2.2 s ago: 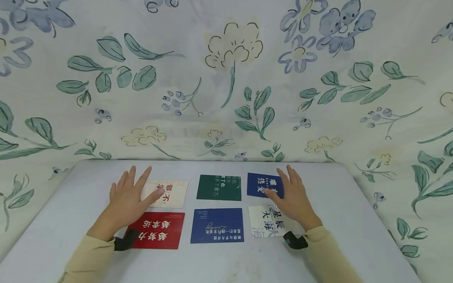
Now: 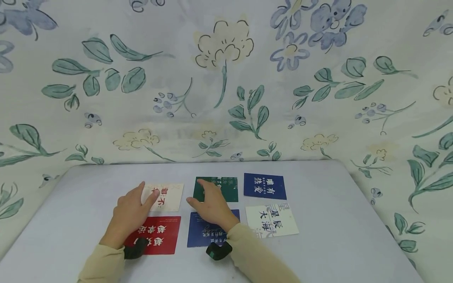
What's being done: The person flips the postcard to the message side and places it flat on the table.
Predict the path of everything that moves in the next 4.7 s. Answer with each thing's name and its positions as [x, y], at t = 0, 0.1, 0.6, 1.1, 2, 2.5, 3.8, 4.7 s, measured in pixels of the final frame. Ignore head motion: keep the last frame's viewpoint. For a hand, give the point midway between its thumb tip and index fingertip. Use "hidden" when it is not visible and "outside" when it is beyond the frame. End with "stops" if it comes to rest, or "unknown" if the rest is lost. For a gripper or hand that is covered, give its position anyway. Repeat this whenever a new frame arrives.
cream postcard with red characters: [160, 197] [160, 197] [159, 198] [159, 198] [157, 193] [157, 192] [151, 187] [151, 184]
left hand: [141, 188] [139, 188] [134, 194] [136, 195] [130, 192] [128, 191] [120, 189] [118, 183]
right hand: [183, 187] [179, 187] [168, 190] [161, 193] [169, 188] [171, 187] [166, 186] [166, 186]

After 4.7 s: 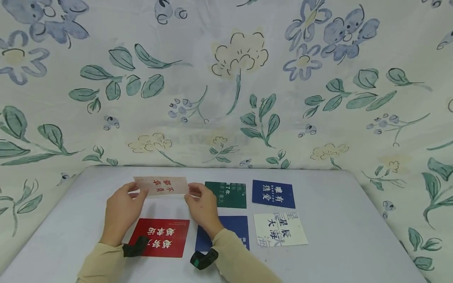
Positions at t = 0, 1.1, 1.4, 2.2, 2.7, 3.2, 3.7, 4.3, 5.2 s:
cream postcard with red characters: [162, 186] [164, 188] [164, 187] [165, 191] [165, 194] [166, 195] [167, 198] stops
left hand: [131, 184] [126, 185] [126, 183] [128, 188] [130, 192] [131, 194] [133, 198] stops
right hand: [177, 188] [182, 184] [180, 184] [178, 188] [177, 193] [177, 196] stops

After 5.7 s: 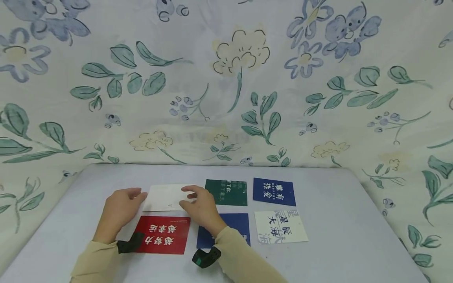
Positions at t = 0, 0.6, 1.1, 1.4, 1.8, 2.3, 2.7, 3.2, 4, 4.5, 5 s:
red postcard with white characters: [159, 235] [159, 235] [159, 235] [159, 235] [159, 235] [158, 236] [156, 237] [155, 234] [157, 223] [158, 222] [160, 217]
left hand: [134, 190] [133, 205] [135, 214] [133, 216] [131, 217] [132, 218] [133, 220] [132, 218] [130, 211] [130, 208] [130, 206]
right hand: [171, 194] [172, 204] [173, 212] [172, 217] [172, 220] [170, 222] [170, 224] [172, 220] [175, 210] stops

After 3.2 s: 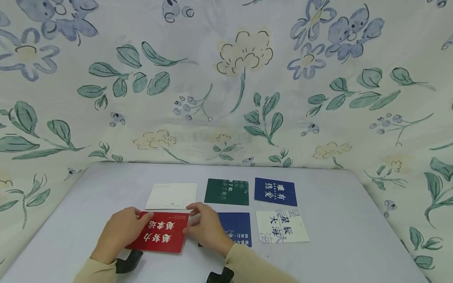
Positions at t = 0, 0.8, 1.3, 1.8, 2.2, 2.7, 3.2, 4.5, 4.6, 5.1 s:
red postcard with white characters: [158, 232] [160, 221] [161, 220] [163, 215] [165, 210] [165, 209] [164, 208] [163, 219] [163, 219] [163, 224]
left hand: [135, 216] [133, 208] [134, 206] [133, 204] [129, 203] [126, 203] [127, 204] [126, 208] [126, 210] [128, 216]
right hand: [174, 218] [178, 209] [179, 209] [181, 209] [182, 208] [183, 205] [184, 204] [182, 207] [182, 207] [180, 212]

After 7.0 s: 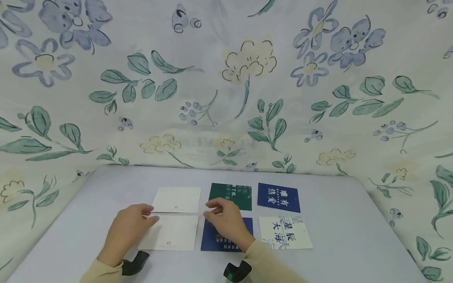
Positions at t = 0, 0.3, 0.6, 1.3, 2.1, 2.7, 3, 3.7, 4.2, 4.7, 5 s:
left hand: [145, 214] [160, 208] [178, 197] [201, 189] [205, 194] [202, 195] [201, 194] [200, 192] stops
right hand: [195, 207] [211, 197] [222, 192] [232, 190] [233, 192] [237, 192] stops

